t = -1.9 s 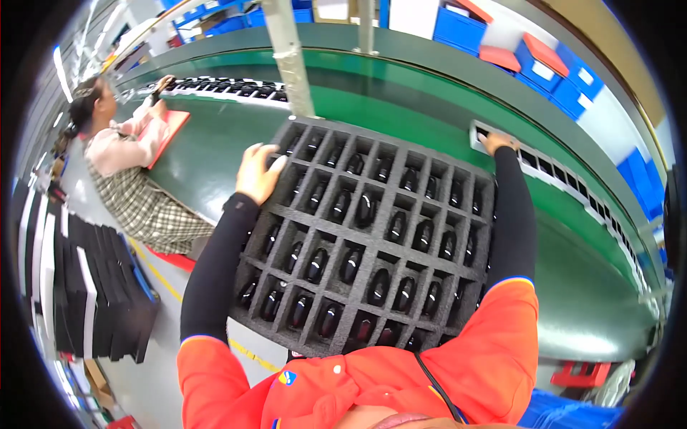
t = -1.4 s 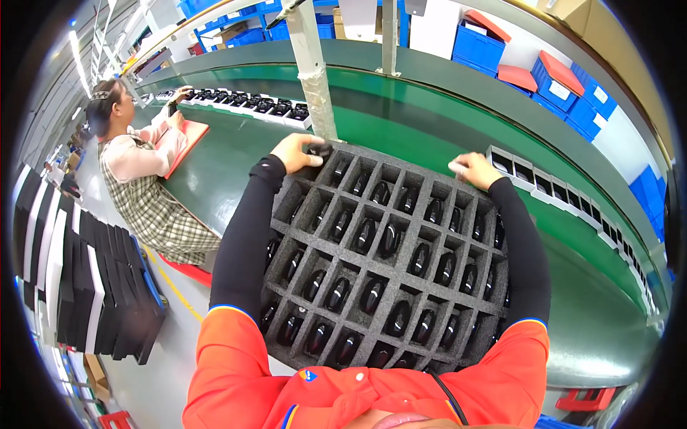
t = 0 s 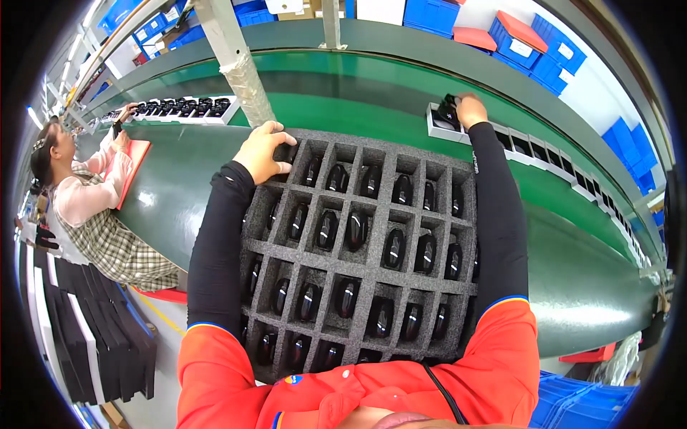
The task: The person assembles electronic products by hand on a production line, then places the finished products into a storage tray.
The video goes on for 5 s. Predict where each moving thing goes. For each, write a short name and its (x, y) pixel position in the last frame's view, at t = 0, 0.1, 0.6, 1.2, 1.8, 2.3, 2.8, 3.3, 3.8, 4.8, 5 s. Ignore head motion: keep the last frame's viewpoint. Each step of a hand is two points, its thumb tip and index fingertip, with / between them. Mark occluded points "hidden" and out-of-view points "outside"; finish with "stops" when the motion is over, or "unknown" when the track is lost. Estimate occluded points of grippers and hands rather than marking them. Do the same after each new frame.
black earbud case: (448, 108) (439, 114) (391, 106) stops
black earbud case: (283, 156) (282, 150) (329, 139) (340, 137) (424, 113) stops
black earbud case: (312, 172) (312, 172) (312, 172) (312, 172) (320, 148) (331, 131) (432, 99) hidden hidden hidden hidden
black earbud case: (338, 177) (338, 177) (338, 177) (338, 177) (338, 177) (338, 177) (339, 177) (353, 116) (372, 109) hidden hidden
black earbud case: (370, 180) (370, 180) (370, 180) (370, 180) (370, 180) (370, 180) (370, 180) (370, 180) (370, 180) (359, 112) (371, 109)
left hand: (286, 169)/(288, 143) (285, 158)/(286, 135) (336, 155)/(317, 106) (331, 152)/(324, 118) (319, 147)/(321, 132) (339, 144)/(330, 112) (336, 175)/(341, 158) (350, 103)/(343, 103) (374, 122)/(358, 95) (360, 110)/(344, 103) (381, 122)/(367, 96)
right hand: (453, 97)/(457, 96) (445, 106)/(449, 105) (337, 127)/(330, 122) (351, 115)/(348, 108) (444, 100)/(447, 99) (345, 119)/(345, 113) (431, 87)/(432, 86) (394, 90)/(387, 85) (375, 100)/(370, 97) (372, 96)/(363, 95) (386, 91)/(386, 96)

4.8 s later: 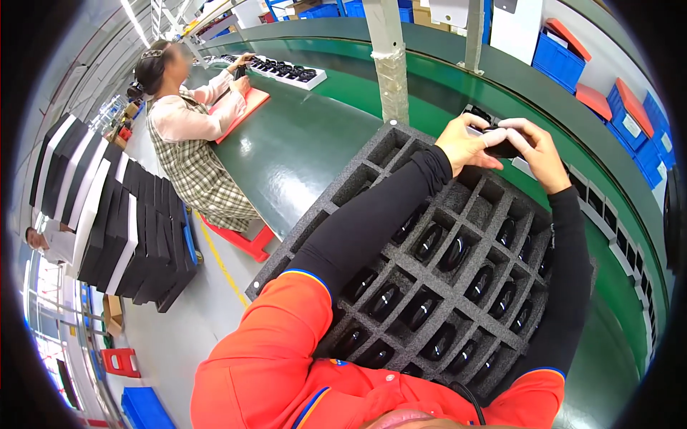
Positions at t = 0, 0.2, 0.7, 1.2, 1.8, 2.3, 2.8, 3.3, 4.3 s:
black earbud case: (500, 143) (513, 145) (545, 157) (564, 170) (561, 160) (554, 137) stops
black earbud case: (506, 233) (506, 233) (506, 233) (515, 231) (536, 160) (575, 156) (565, 150) stops
black earbud case: (526, 247) (526, 247) (526, 247) (526, 247) (526, 247) (526, 247) (532, 246) (541, 181) (569, 164)
left hand: (501, 140)/(486, 128) (516, 160)/(508, 130) (513, 187)/(512, 154) (500, 229)/(507, 217) (510, 159)/(503, 131) (528, 223)/(535, 205) (530, 258)/(533, 240) (538, 194)/(532, 163) (551, 270)/(557, 253)
right hand: (513, 131)/(505, 128) (526, 132)/(524, 136) (535, 140)/(532, 135) (558, 158)/(561, 153) (514, 136)/(516, 134) (563, 143)/(564, 140) (572, 147)/(573, 141) (544, 162)/(543, 166) (572, 156)/(575, 150)

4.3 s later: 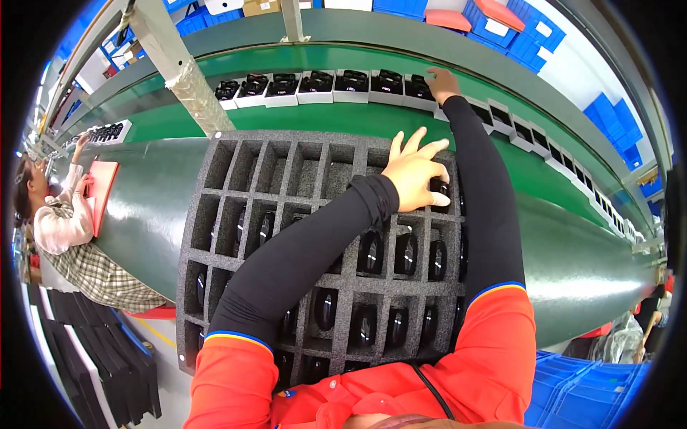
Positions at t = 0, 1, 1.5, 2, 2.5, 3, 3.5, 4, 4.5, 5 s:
black earbud case: (420, 87) (343, 76) stops
black earbud case: (439, 191) (416, 103) (411, 93) (398, 89) (384, 86) (371, 83) stops
black earbud case: (459, 199) (459, 199) (456, 194) (403, 108) (404, 107) (404, 90) stops
black earbud case: hidden (485, 203) (485, 203) (485, 203) (485, 203) (487, 200) (488, 197) (417, 154) (237, 154) (245, 163)
left hand: (442, 199)/(440, 179) (424, 150)/(405, 110) (459, 209)/(453, 181) (407, 113)/(380, 90) (410, 120)/(383, 88) (420, 127)/(398, 100) (420, 134)/(412, 122) (412, 153)/(401, 100) (247, 166)/(240, 115) (253, 182)/(244, 136)
right hand: (422, 77)/(423, 71) (418, 92)/(414, 88) (416, 82)/(416, 79) (400, 87)/(397, 93) (408, 89)/(401, 85) (423, 85)/(425, 76) (486, 214)/(484, 184) (449, 153)/(409, 116) (269, 122)/(246, 118) (260, 129)/(252, 120)

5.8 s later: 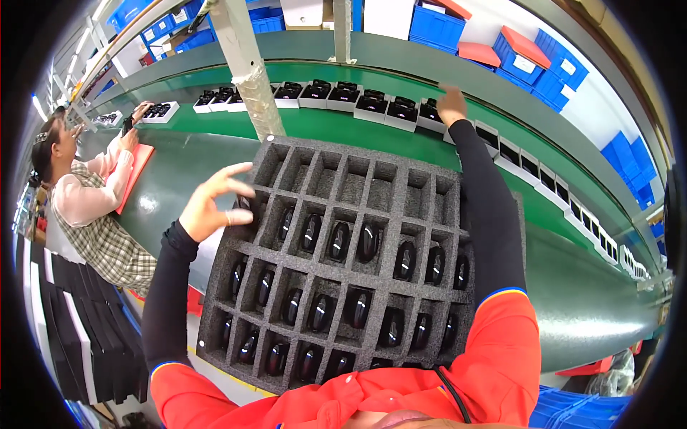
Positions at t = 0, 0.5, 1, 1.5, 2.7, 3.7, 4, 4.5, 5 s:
black earbud case: (244, 209) (284, 184) (370, 109) (389, 105) stops
black earbud case: (284, 223) (284, 223) (280, 219) (275, 215) (441, 113) hidden hidden (422, 112) (422, 112)
black earbud case: (310, 232) (310, 232) (310, 232) (310, 232) (304, 231) (320, 155) (382, 100) (429, 121) (443, 123)
black earbud case: (368, 241) (368, 241) (368, 241) (368, 241) (368, 241) hidden hidden (376, 242) (371, 138)
left hand: (248, 217)/(251, 191) (303, 184)/(292, 147) (289, 211)/(287, 185) (277, 230)/(284, 205) (305, 249)/(312, 215) (336, 173)/(318, 136) (357, 212)/(351, 182) (370, 249)/(370, 218) (330, 128)/(324, 139)
right hand: (438, 96)/(436, 86) (310, 145)/(309, 141) (378, 99)/(376, 94) (429, 104)/(432, 100) (438, 105)/(443, 104) (338, 134)/(331, 132) (393, 87)/(394, 88) (434, 110)/(436, 113) (348, 133)/(339, 124)

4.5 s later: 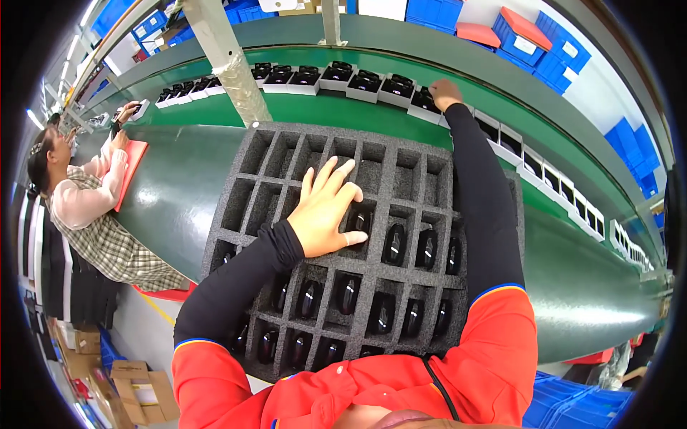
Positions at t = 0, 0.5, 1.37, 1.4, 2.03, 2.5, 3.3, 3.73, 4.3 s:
black earbud case: (359, 226) (327, 114) (415, 96) (421, 98) (319, 78) stops
black earbud case: (395, 243) (395, 243) (385, 242) (388, 242) (340, 133) (344, 129) hidden hidden (339, 86)
black earbud case: (426, 249) (426, 249) (426, 249) (426, 249) (426, 249) (426, 249) (362, 142) (332, 113) (372, 97)
left hand: (358, 234)/(357, 201) (307, 107)/(303, 119) (385, 243)/(392, 222) (386, 244)/(394, 221) (339, 139)/(319, 111) (349, 146)/(324, 106) (363, 139)/(343, 121) (331, 117)/(317, 97) (333, 170)/(322, 130)
right hand: (430, 89)/(433, 91) (326, 111)/(317, 103) (417, 80)/(418, 78) (422, 81)/(421, 79) (333, 111)/(334, 114) (341, 109)/(336, 103) (352, 90)/(349, 93) (337, 94)/(334, 98) (374, 85)/(373, 84)

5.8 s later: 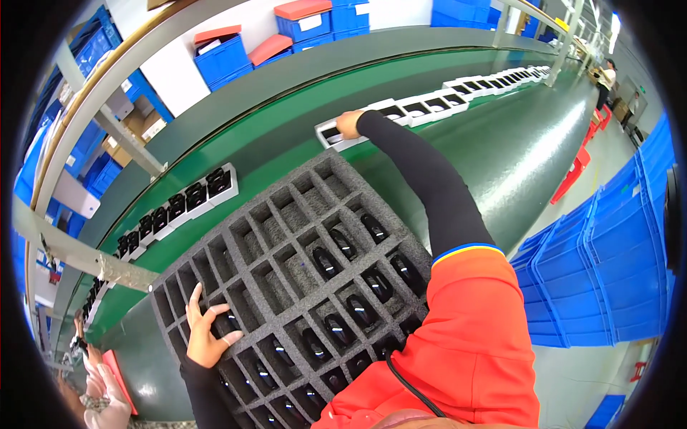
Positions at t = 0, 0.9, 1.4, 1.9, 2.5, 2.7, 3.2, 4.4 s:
black earbud case: (227, 322) (294, 179) (312, 189) (353, 111) (345, 124) stops
black earbud case: (325, 263) (325, 263) (325, 263) (319, 256) (289, 192) (286, 193) (300, 188) (352, 124)
black earbud case: (342, 242) (342, 242) (342, 242) (342, 242) (342, 242) (342, 242) (342, 242) (284, 190)
small white box with black insert: (332, 135) (346, 129) stops
left hand: (238, 336)/(225, 308) (300, 194)/(274, 168) (292, 217)/(265, 179) (315, 266)/(303, 239) (268, 201)/(261, 196) (280, 209)/(259, 185) (306, 213)/(280, 184) (295, 199)/(271, 181)
right hand: (344, 135)/(347, 131) (292, 163)/(295, 168) (287, 182)/(278, 178) (351, 104)/(350, 101) (280, 175)/(275, 173) (280, 173)/(280, 177) (298, 173)/(290, 166) (295, 177)/(293, 170)

